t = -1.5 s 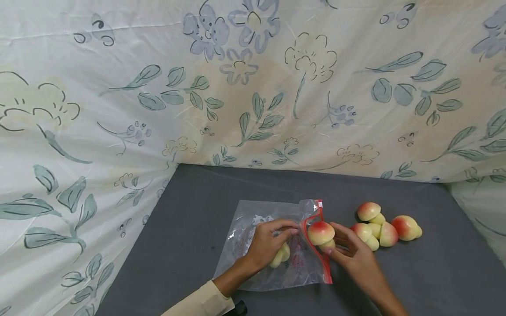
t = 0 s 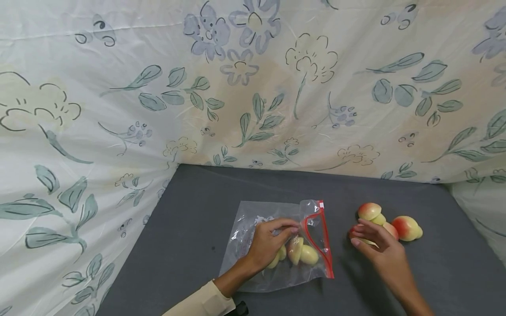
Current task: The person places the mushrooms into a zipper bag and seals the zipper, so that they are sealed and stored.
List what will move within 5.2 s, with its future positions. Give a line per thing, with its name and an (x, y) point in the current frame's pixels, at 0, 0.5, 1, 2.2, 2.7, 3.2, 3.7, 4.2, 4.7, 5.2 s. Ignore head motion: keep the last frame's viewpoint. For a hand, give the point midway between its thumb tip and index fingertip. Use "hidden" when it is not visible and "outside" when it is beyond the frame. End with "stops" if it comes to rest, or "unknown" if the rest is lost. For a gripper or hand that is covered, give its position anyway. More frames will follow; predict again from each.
right hand: (357, 231) (371, 226) (386, 225) (415, 221) (418, 221) stops

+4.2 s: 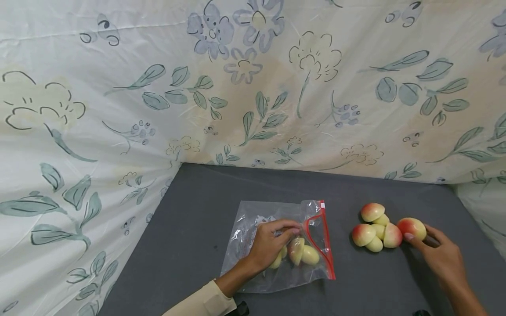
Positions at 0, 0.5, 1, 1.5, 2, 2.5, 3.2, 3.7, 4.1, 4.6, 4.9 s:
large red-capped yellow toy mushroom: (411, 230) (412, 232) (414, 228) (410, 224) (398, 223) (384, 226) (369, 234) (360, 237) (353, 240) (343, 244) (339, 245)
right hand: (422, 228) (423, 229) (423, 226) (418, 224) (405, 222) (392, 226) (377, 233) (368, 236) (360, 240) (350, 244) (347, 246)

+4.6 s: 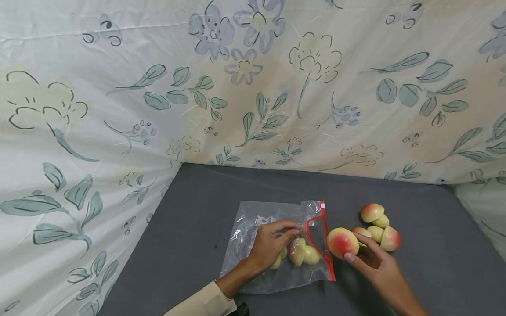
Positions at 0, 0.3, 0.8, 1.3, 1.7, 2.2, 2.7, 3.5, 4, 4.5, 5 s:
large red-capped yellow toy mushroom: (343, 243) (339, 244) (331, 246) (323, 246) (318, 245) (316, 242) (312, 238) (315, 239) (312, 241) stops
right hand: (350, 243) (347, 246) (338, 247) (329, 248) (326, 247) (322, 244) (324, 241) (334, 240) (330, 242) (329, 243) (339, 242)

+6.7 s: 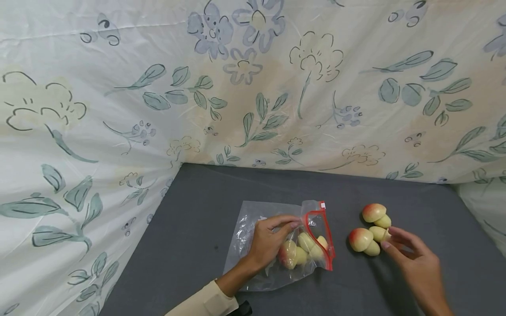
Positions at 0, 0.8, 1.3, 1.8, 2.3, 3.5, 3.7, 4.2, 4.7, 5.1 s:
red-capped yellow toy mushroom: (384, 235) (388, 238) (388, 237) (388, 236) (389, 236) (391, 231) (388, 231) (376, 230) (362, 234) (354, 235)
right hand: (389, 234) (396, 232) (392, 234) (392, 233) (396, 234) (400, 232) (397, 231) (387, 231) (374, 234) (364, 235)

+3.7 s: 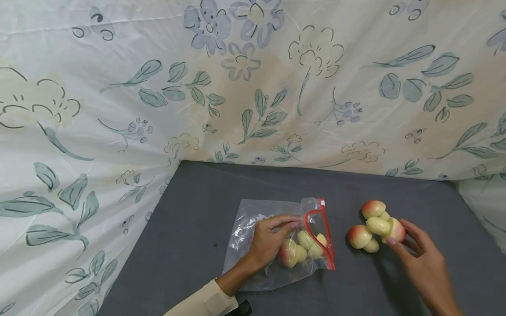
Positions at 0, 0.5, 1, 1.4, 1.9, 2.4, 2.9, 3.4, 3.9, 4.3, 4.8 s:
red-capped yellow toy mushroom: (387, 229) (376, 229) (362, 232) (353, 233) (343, 237) (336, 237) (328, 237) (324, 234) (319, 235) (315, 234) (312, 237)
right hand: (396, 229) (387, 229) (373, 232) (363, 233) (353, 236) (345, 238) (337, 236) (333, 235) (331, 233) (329, 234) (327, 236)

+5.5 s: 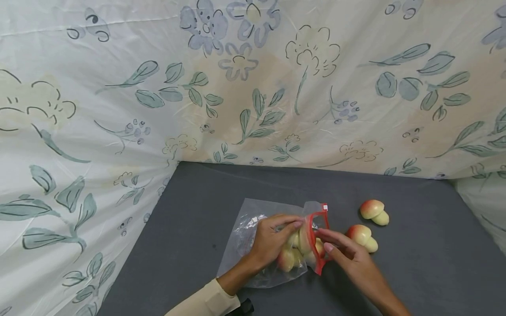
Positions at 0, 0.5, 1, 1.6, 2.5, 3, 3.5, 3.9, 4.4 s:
red-capped yellow toy mushroom: (362, 238) (362, 238) (362, 238) (362, 238) (360, 238) (365, 232) (370, 227) stops
right hand: (324, 237) (333, 235) (345, 236) (357, 234) (365, 233) (371, 232) (378, 228) (382, 226) (382, 224)

